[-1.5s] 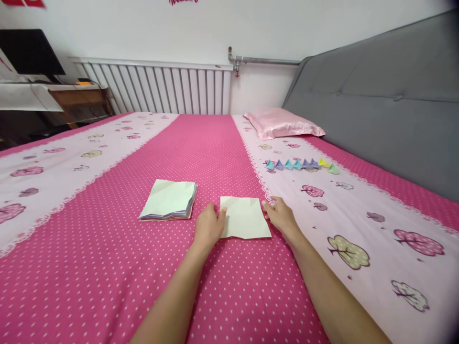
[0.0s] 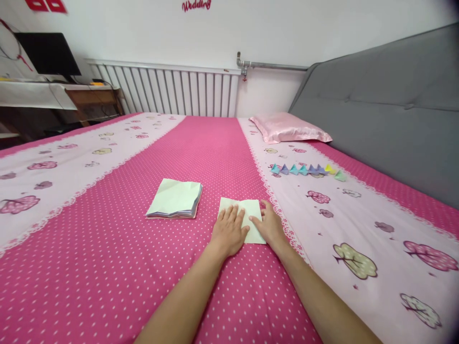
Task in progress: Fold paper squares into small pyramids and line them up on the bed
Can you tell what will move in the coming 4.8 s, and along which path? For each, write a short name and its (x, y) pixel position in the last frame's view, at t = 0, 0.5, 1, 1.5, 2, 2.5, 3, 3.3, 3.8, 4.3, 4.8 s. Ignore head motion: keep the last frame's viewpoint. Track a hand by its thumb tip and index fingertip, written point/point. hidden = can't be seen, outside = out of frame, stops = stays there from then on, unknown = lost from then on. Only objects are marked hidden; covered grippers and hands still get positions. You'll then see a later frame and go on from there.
pale green paper square: (241, 220) (241, 220) (241, 220) (241, 220) (243, 218) (243, 213) (243, 201) (245, 199) (257, 197) (231, 207) (237, 214)
left hand: (248, 225)/(244, 210) (241, 226)/(240, 208) (234, 220)/(233, 206) (216, 214)/(214, 205) (231, 210)/(228, 209) (235, 219)/(236, 213) (238, 209)/(235, 202) (239, 209)/(237, 203) (229, 198)/(234, 210) (226, 199)/(232, 193) (228, 200)/(237, 200)
right hand: (253, 215)/(261, 198) (228, 219)/(229, 204) (235, 219)/(241, 204) (268, 208)/(268, 197) (266, 228)/(262, 193) (257, 217)/(250, 207) (267, 206)/(257, 192) (256, 210)/(256, 196) (274, 198)/(270, 194) (249, 217)/(233, 217) (250, 217)/(239, 218)

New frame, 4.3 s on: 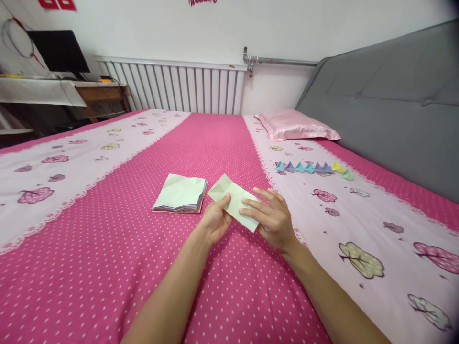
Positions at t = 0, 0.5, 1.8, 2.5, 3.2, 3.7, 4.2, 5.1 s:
pale green paper square: (235, 202) (241, 209) (259, 227) (256, 212) (263, 207) (251, 206) (251, 210) (250, 210)
left hand: (231, 194)/(236, 188) (233, 196)/(242, 196) (262, 231)/(266, 234) (252, 199)/(256, 206) (258, 205)/(262, 211) (249, 209)/(254, 207) (245, 202)/(251, 200) (236, 194)/(237, 205)
right hand: (253, 212)/(237, 212) (254, 212)/(243, 213) (253, 209)/(251, 216) (266, 197)/(264, 201) (278, 194)/(276, 198) (254, 205)/(251, 205) (262, 197)/(257, 198) (263, 202)/(253, 189)

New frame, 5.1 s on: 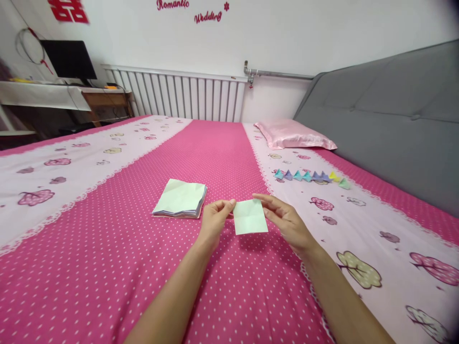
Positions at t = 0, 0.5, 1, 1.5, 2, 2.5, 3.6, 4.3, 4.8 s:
pale green paper square: (250, 216) (257, 217) (247, 196) (237, 205) (238, 202) (245, 201) (240, 194) (257, 203) (253, 207)
left hand: (236, 200)/(237, 211) (229, 196)/(238, 204) (261, 212)/(263, 208) (231, 198)/(238, 194) (244, 206)/(249, 199) (253, 213)/(258, 208) (240, 204)/(241, 214) (244, 212)/(246, 197) (246, 205)/(248, 200)
right hand: (263, 209)/(253, 196) (262, 208)/(255, 205) (259, 208)/(252, 200) (260, 212)/(247, 209) (254, 216)/(248, 211) (257, 209)/(266, 201) (266, 207)/(271, 187) (270, 212)/(265, 205) (264, 217)/(253, 210)

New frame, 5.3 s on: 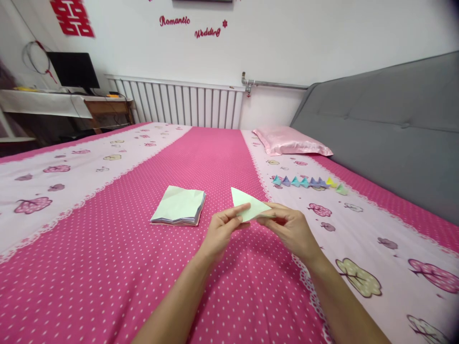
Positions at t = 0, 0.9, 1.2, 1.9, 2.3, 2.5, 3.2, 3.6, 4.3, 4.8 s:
pale green paper square: (250, 205) (252, 205) (250, 205) (256, 211) (241, 207) (248, 217) (265, 228) (263, 224) (244, 230) (243, 235)
left hand: (245, 217)/(250, 205) (254, 219)/(250, 217) (253, 218)/(251, 220) (258, 223)/(258, 227) (234, 206)/(237, 210) (238, 210)/(241, 216) (254, 219)/(256, 220) (267, 225)/(258, 208) (233, 229)/(243, 216) (247, 244)/(240, 225)
right hand: (260, 218)/(255, 218) (269, 208)/(277, 198) (279, 204)/(278, 190) (267, 212)/(259, 207) (259, 225)/(251, 210) (267, 213)/(261, 203) (256, 220)/(256, 202) (262, 215)/(265, 203) (255, 227)/(243, 222) (244, 236)/(240, 220)

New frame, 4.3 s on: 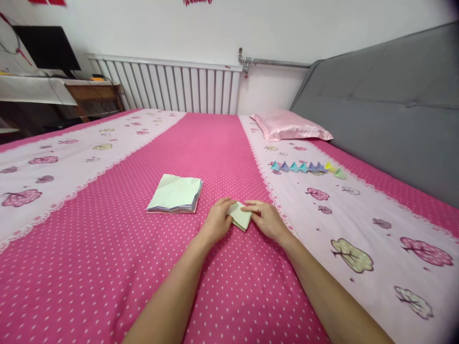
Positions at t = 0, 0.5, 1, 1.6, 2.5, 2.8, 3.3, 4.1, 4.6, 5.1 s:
pale green paper square: (240, 216) (240, 220) (240, 220) (243, 217) (242, 215) (242, 216) (241, 215) (239, 215) (241, 204) (239, 206)
left hand: (230, 215)/(240, 202) (244, 229)/(236, 211) (243, 229)/(234, 212) (233, 219)/(237, 219) (232, 214)/(229, 217) (231, 214)/(233, 212) (230, 216)/(233, 215) (221, 222)/(236, 212) (244, 212)/(243, 209) (244, 212)/(243, 210)
right hand: (252, 212)/(240, 208) (240, 222)/(237, 206) (240, 224)/(238, 208) (258, 217)/(247, 213) (250, 212)/(250, 214) (247, 213)/(244, 211) (250, 215)/(245, 212) (252, 213)/(240, 209) (245, 206)/(242, 203) (249, 204)/(246, 189)

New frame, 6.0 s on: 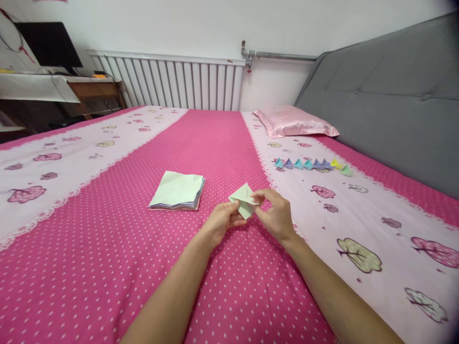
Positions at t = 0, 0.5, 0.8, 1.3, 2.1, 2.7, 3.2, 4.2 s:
left hand: (241, 202)/(248, 206) (241, 200)/(247, 200) (242, 198)/(247, 201) (246, 202)/(246, 204) (245, 210)/(241, 214) (243, 210)/(239, 214) (245, 210)/(243, 213) (243, 207)/(243, 207)
right hand: (254, 202)/(251, 199) (247, 207)/(242, 205) (251, 198)/(262, 186) (248, 201)/(254, 184) (250, 208)/(250, 188) (249, 207)/(249, 191) (252, 208)/(251, 191) (245, 207)/(242, 201)

